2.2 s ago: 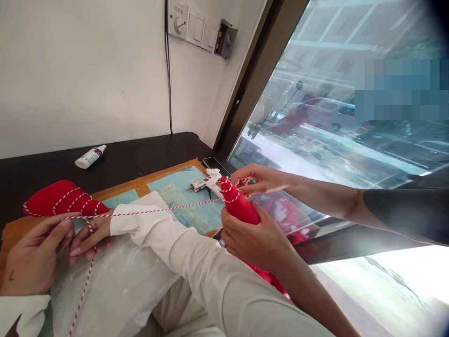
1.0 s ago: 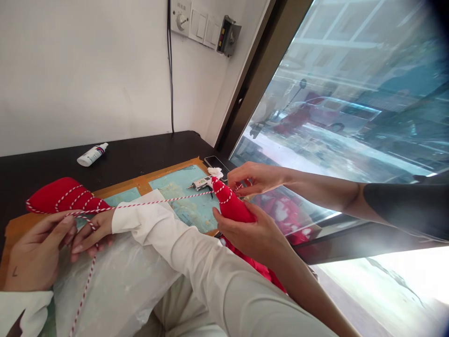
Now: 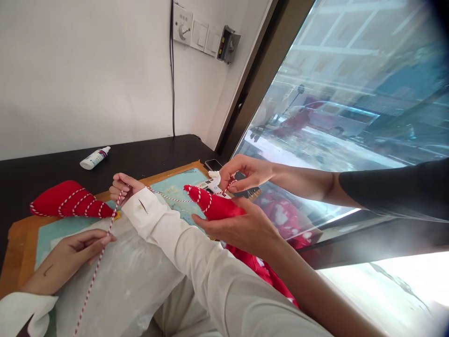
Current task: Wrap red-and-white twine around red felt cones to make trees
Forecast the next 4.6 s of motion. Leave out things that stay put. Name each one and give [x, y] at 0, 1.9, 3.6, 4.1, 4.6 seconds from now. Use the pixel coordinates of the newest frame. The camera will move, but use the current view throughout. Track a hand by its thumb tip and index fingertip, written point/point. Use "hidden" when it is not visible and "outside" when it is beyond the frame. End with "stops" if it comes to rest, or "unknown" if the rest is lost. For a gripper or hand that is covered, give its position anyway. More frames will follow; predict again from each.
red-and-white twine: [121, 197] [98, 208] stops
left hand: [111, 241]/[110, 242] [83, 221]/[88, 224] [81, 221]/[84, 221] stops
right hand: [121, 175]/[111, 184] [109, 187]/[72, 228] [84, 214]/[74, 247] [242, 200]/[234, 198] [243, 202]/[239, 199]

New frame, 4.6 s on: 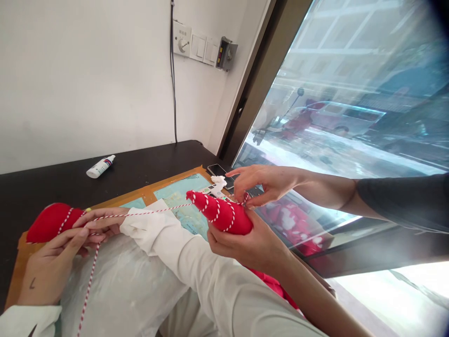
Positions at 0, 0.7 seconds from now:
red-and-white twine: [104, 218] [118, 193]
left hand: [89, 230]/[89, 230] [98, 242]/[109, 248]
right hand: [246, 208]/[242, 206] [218, 199]/[220, 206]

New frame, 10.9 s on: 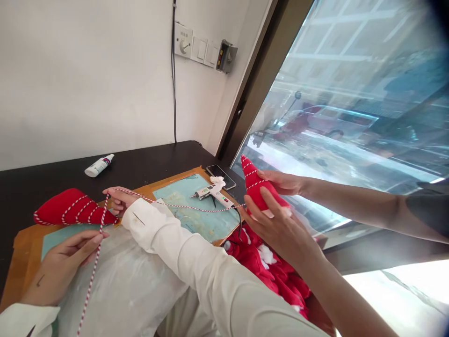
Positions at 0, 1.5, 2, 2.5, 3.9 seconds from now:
right hand: [107, 191]/[103, 193] [105, 193]/[102, 195] [106, 193]/[103, 195] [106, 192]/[101, 197] [112, 192]/[96, 202]

